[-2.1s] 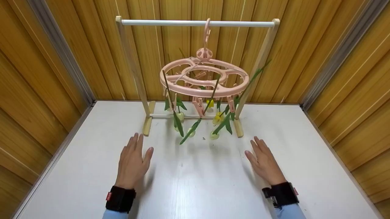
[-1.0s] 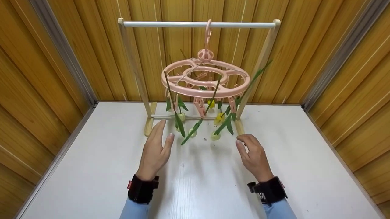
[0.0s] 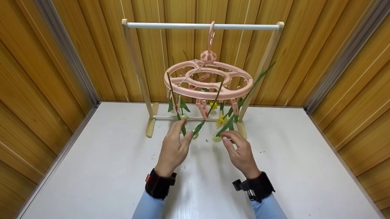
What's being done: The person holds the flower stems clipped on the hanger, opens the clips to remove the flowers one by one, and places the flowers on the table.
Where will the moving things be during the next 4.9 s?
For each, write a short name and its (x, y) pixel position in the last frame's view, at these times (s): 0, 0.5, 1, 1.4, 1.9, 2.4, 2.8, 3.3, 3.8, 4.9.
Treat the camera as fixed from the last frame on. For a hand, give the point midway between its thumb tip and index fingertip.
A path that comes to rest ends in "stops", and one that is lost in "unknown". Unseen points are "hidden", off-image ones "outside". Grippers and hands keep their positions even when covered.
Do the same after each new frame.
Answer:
white tulip: (202, 123) (202, 123) (202, 123) (205, 124) (213, 127) (216, 129) stops
left hand: (193, 126) (203, 127) (209, 126) (210, 127) (214, 129) (214, 128) (213, 123) (210, 117) stops
right hand: (225, 138) (221, 135) (221, 129) (218, 129) (214, 130) (214, 132) (214, 133) stops

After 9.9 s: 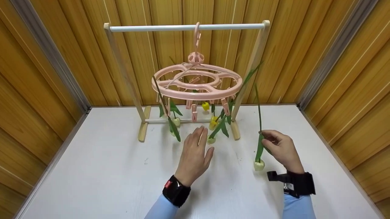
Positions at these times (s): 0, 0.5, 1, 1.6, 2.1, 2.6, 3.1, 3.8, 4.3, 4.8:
white tulip: (261, 134) (260, 137) (260, 142) (261, 147) (260, 150) stops
left hand: (213, 140) (223, 146) (229, 152) (232, 157) (230, 162) (230, 162) (229, 159) (225, 149) (224, 140) (227, 121)
right hand: (265, 138) (264, 139) (265, 145) (266, 149) (264, 150) (264, 152) (266, 150) (263, 142) (254, 137) (240, 131)

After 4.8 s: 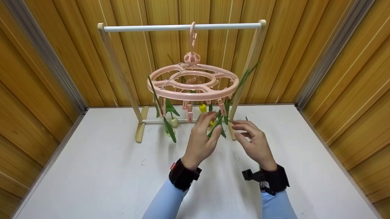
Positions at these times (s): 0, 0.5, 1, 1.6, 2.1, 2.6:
white tulip: (220, 120) (220, 120) (220, 120) (220, 122) (223, 125) (223, 130)
left hand: (223, 121) (227, 111) (227, 106) (227, 107) (222, 105) (218, 113)
right hand: (237, 132) (226, 130) (221, 132) (221, 133) (224, 135) (227, 133)

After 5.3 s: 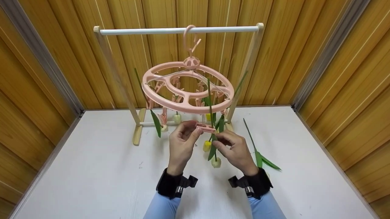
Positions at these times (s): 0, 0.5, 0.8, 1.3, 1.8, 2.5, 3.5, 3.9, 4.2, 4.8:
white tulip: (214, 136) (215, 136) (216, 137) (217, 137) (220, 138) (227, 136) (227, 137) (229, 137) (231, 136) (233, 136)
right hand: (216, 143) (217, 143) (218, 144) (219, 144) (223, 144) (230, 142) (230, 142) (232, 142) (232, 142) (235, 141)

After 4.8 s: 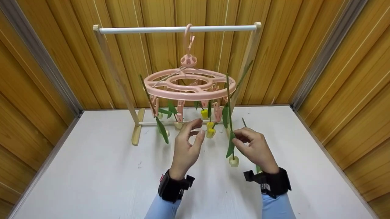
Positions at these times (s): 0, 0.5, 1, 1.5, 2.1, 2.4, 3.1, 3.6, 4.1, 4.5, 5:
white tulip: (232, 134) (234, 135) (242, 136) (248, 136) (251, 136) (251, 136) (248, 138) (246, 143) (245, 145) (244, 147) (242, 150)
left hand: (207, 127) (213, 134) (216, 138) (216, 139) (216, 141) (217, 142) (218, 144) (219, 143) (219, 146) stops
right hand: (234, 139) (237, 140) (245, 142) (251, 141) (255, 141) (255, 141) (253, 142) (254, 147) (252, 150) (250, 153) (249, 156)

